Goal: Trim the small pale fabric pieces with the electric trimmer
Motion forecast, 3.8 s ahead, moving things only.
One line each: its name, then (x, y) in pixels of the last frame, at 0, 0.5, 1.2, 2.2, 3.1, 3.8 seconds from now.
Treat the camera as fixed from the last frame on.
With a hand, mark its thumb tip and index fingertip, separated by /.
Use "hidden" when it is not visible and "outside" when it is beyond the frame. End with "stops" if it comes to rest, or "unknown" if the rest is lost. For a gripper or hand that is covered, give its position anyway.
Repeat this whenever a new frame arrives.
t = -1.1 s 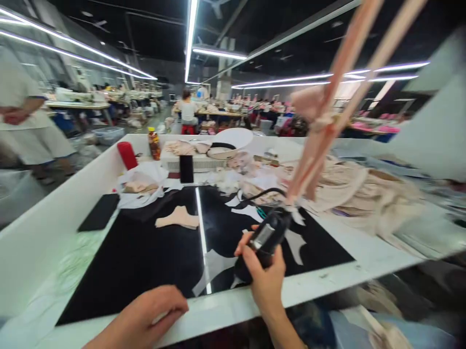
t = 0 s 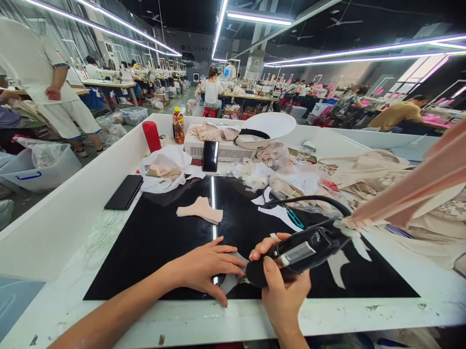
black electric trimmer: (297, 254) (290, 262) (286, 271) (322, 247) (328, 247) (338, 245)
small pale fabric piece: (232, 277) (230, 279) (226, 280) (239, 270) (243, 269) (247, 266)
left hand: (230, 314)/(250, 279) (231, 316)/(250, 277) (228, 319)/(252, 273) (237, 312)/(251, 274) (237, 305)/(250, 280) (236, 305)/(249, 281)
right hand: (262, 251)/(278, 239) (258, 258)/(273, 242) (253, 268)/(268, 249) (284, 241)/(300, 231) (290, 237)/(305, 231) (299, 234)/(314, 230)

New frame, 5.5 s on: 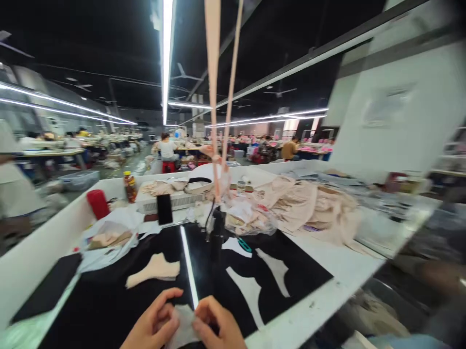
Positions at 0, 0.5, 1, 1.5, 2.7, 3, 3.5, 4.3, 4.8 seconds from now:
small pale fabric piece: (184, 325) (152, 270) (159, 265) stops
right hand: (188, 326)/(191, 320) (165, 267)/(161, 273) (158, 291)/(159, 284) (270, 320)/(264, 314) (263, 321)/(253, 318) (262, 322)/(253, 320) (261, 323)/(256, 323) (261, 318)/(256, 322) (261, 317)/(256, 320)

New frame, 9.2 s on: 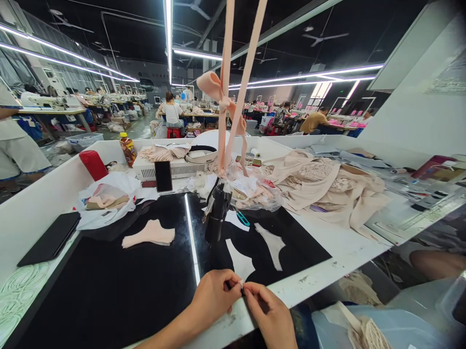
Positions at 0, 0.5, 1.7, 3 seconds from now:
small pale fabric piece: (242, 263) (242, 263) (243, 260) (182, 318)
left hand: (240, 286)/(243, 294) (237, 287)/(239, 294) (238, 292)/(248, 295) (195, 285)/(192, 288)
right hand: (246, 290)/(241, 288) (254, 275)/(253, 277) (252, 191)/(251, 194) (218, 296)/(214, 310)

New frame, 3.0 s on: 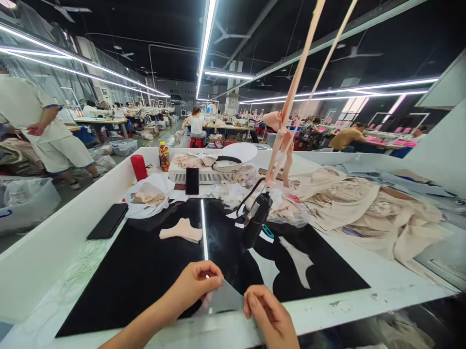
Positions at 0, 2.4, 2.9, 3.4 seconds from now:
small pale fabric piece: (222, 299) hidden (214, 278) (214, 278)
small sheer pale fabric piece: (299, 261) (283, 242) (297, 255) (302, 256)
right hand: (249, 291)/(244, 305) (282, 239)/(283, 243) (299, 232)/(296, 239) (311, 245)/(309, 251)

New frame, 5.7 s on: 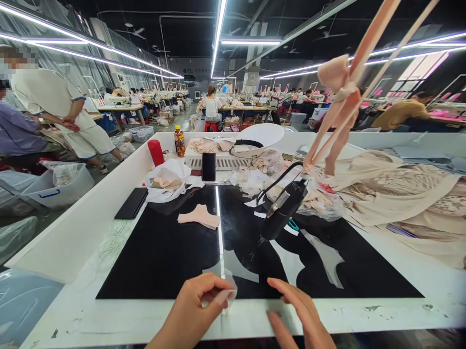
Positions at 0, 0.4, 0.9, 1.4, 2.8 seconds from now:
small sheer pale fabric piece: (227, 291) (236, 300) (241, 306) (236, 301) (230, 267)
left hand: (228, 293)/(234, 299) (234, 301)/(245, 301) (234, 296)/(228, 306) (238, 285)/(234, 292) (220, 263)/(220, 270)
right hand: (273, 305)/(270, 281) (237, 305)/(233, 303) unknown

